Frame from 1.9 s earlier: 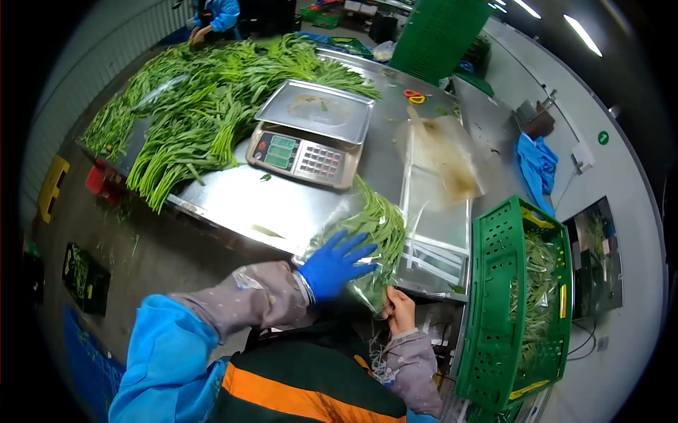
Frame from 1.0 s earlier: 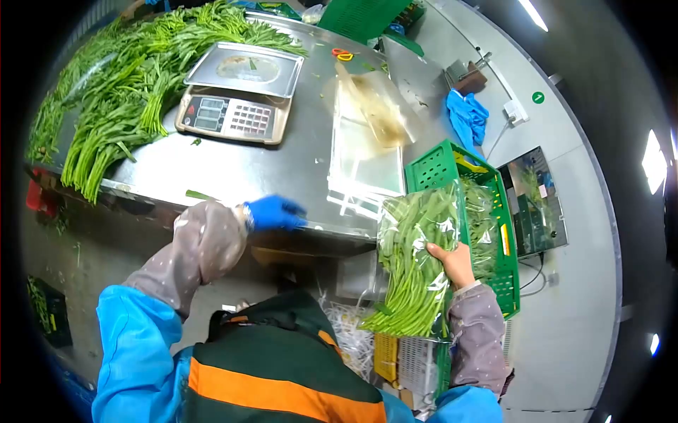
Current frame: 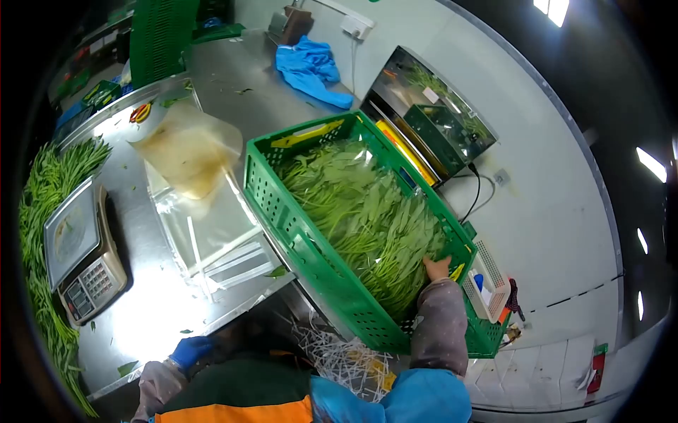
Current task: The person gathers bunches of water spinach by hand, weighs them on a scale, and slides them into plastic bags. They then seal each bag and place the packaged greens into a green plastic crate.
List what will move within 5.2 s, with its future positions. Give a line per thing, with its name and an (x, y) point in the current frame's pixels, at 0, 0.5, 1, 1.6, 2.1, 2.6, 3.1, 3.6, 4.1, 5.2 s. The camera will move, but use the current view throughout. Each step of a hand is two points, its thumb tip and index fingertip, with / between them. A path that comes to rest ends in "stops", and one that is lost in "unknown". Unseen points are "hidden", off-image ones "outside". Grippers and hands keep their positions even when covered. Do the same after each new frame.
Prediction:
bagged water spinach: (387, 241) (356, 208) hidden hidden hidden hidden hidden hidden hidden hidden
left hand: (209, 346)/(213, 345) (209, 341)/(215, 340) (153, 363)/(151, 356) unknown
right hand: (424, 253)/(443, 253) (398, 230)/(415, 218) (146, 265)/(146, 255) unknown

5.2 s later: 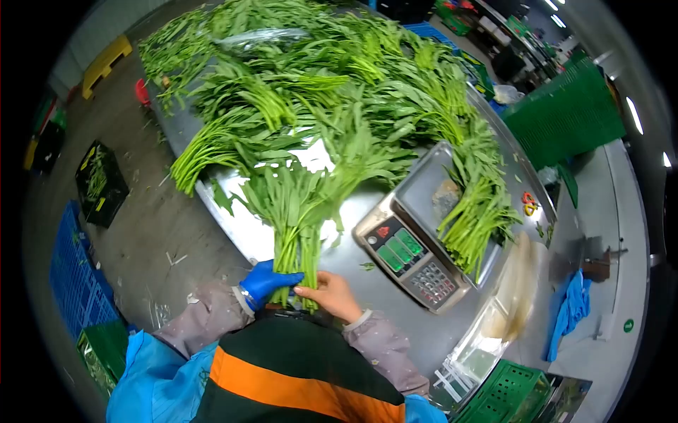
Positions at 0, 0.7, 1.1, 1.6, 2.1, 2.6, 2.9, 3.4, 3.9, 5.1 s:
large bunch of water spinach: (479, 203) (479, 203) (479, 203) (479, 203) (479, 203) (474, 198) (470, 197) (475, 199) (482, 203) (570, 261)
small bunch of water spinach: (295, 227) (291, 233) (287, 232) (254, 134) (269, 184) stops
yellowish plastic wrapping sheet: (519, 288) (519, 288) (519, 288) (519, 288) (519, 288) (519, 288) (519, 288) (519, 288) (528, 278) (454, 334)
left hand: (297, 277)/(301, 268) (291, 284)/(294, 277) (290, 283)/(292, 279) (256, 192)/(262, 195) (294, 213)/(292, 190) (457, 188)/(442, 191) (442, 184)/(439, 189) (357, 302)/(354, 295) (374, 275)/(369, 252) (569, 288)/(568, 253)
right hand: (298, 288)/(302, 282) (300, 291)/(300, 281) (293, 295)/(298, 294) (489, 220)/(486, 222) (470, 240)/(475, 236) (465, 169)/(464, 157) (454, 177)/(459, 176) (493, 184)/(497, 175) (516, 295)/(524, 290) (566, 292)/(564, 282)

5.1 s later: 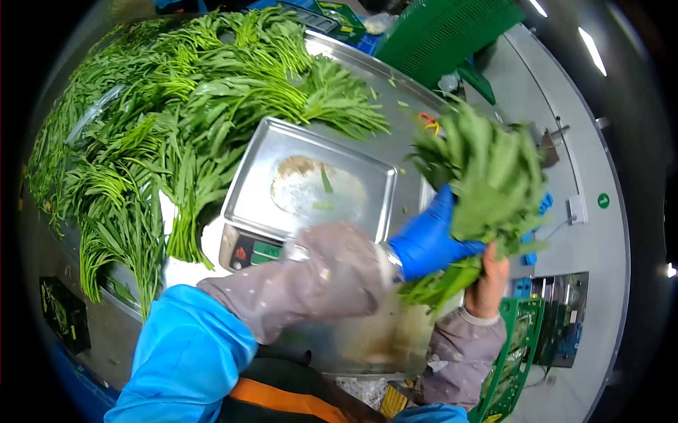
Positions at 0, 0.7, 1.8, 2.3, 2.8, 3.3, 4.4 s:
large bunch of water spinach: (475, 206) (429, 301) (417, 292) stops
small green leaf piece: hidden hidden hidden (374, 369) (392, 352) (408, 334) (402, 329)
left hand: (484, 249)/(470, 193) (414, 311)/(399, 280) (424, 299)/(435, 291) (421, 299)/(433, 291) (422, 298)/(433, 290) (422, 297)/(433, 289) (410, 305)/(437, 292)
right hand: (490, 244)/(485, 224) (430, 325)/(437, 319) (405, 327)/(405, 328) (384, 371)/(385, 364) (384, 357)/(381, 350) (403, 335)/(409, 327) (399, 330)/(401, 328)

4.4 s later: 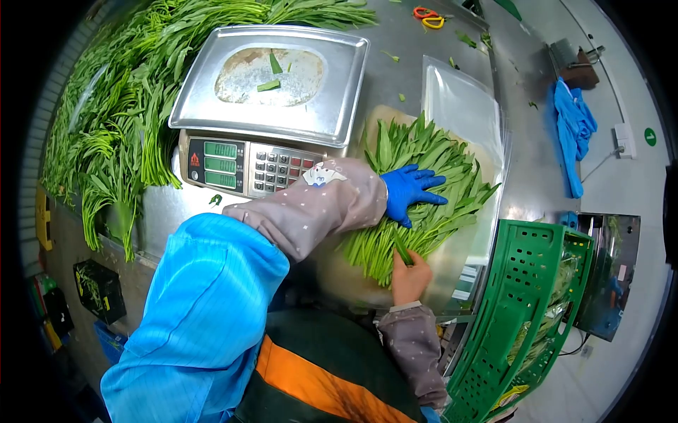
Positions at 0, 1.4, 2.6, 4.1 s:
large bunch of water spinach: (411, 201) (416, 202) (424, 214) (434, 213)
left hand: (410, 217)/(448, 200) (358, 205)/(354, 182) (432, 265)/(446, 238) (462, 239)/(471, 227)
right hand: (399, 255)/(403, 252) (474, 254)/(464, 248) (479, 264)/(483, 261) (469, 255)/(471, 244)

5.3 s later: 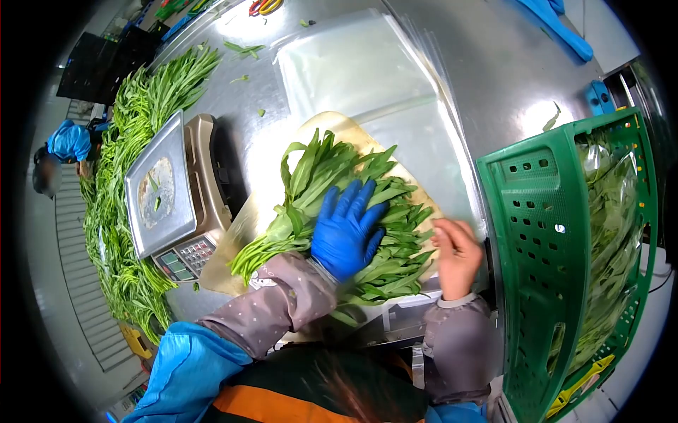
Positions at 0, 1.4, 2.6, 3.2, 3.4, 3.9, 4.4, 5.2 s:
large bunch of water spinach: (335, 220) (331, 225) (329, 225) (311, 261) (315, 261) (341, 398) (481, 339) (486, 300)
yellowish plastic wrapping sheet: (328, 217) (328, 217) (328, 217) (336, 244) (343, 239) (357, 371) (485, 322) (490, 279)
clear plastic bag: (371, 111) (371, 111) (371, 111) (371, 111) (371, 111) (371, 111) (379, 138) (375, 158)
left hand: (383, 231)/(390, 203) (380, 231)/(386, 204) (379, 233)/(384, 204) (235, 231)/(237, 211) (267, 238)/(271, 221) (331, 419)/(331, 412) (365, 246)/(374, 237) (364, 287)/(370, 255)
right hand: (437, 231)/(439, 220) (468, 363)/(463, 369) (455, 373)/(452, 360) (343, 352)/(328, 344) (341, 333)/(337, 329) outside/(337, 387) (452, 395)/(469, 363) (458, 384)/(475, 349)

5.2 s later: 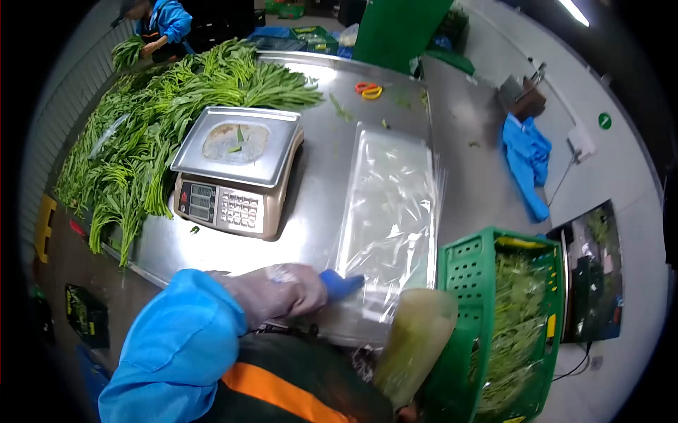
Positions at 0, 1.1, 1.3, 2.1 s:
large bunch of water spinach: (413, 351) (354, 367) (356, 370) (354, 339)
yellowish plastic wrapping sheet: (416, 344) (360, 359) (361, 363) (362, 328)
clear plastic bag: (387, 222) (346, 248) (344, 243) (328, 240)
left hand: (360, 281)/(370, 266) (324, 288)/(357, 282) (319, 276)/(342, 267) (318, 312)/(360, 303)
right hand: (383, 406)/(397, 387) (360, 415)/(368, 390) outside/(371, 401) (360, 360)/(364, 342)

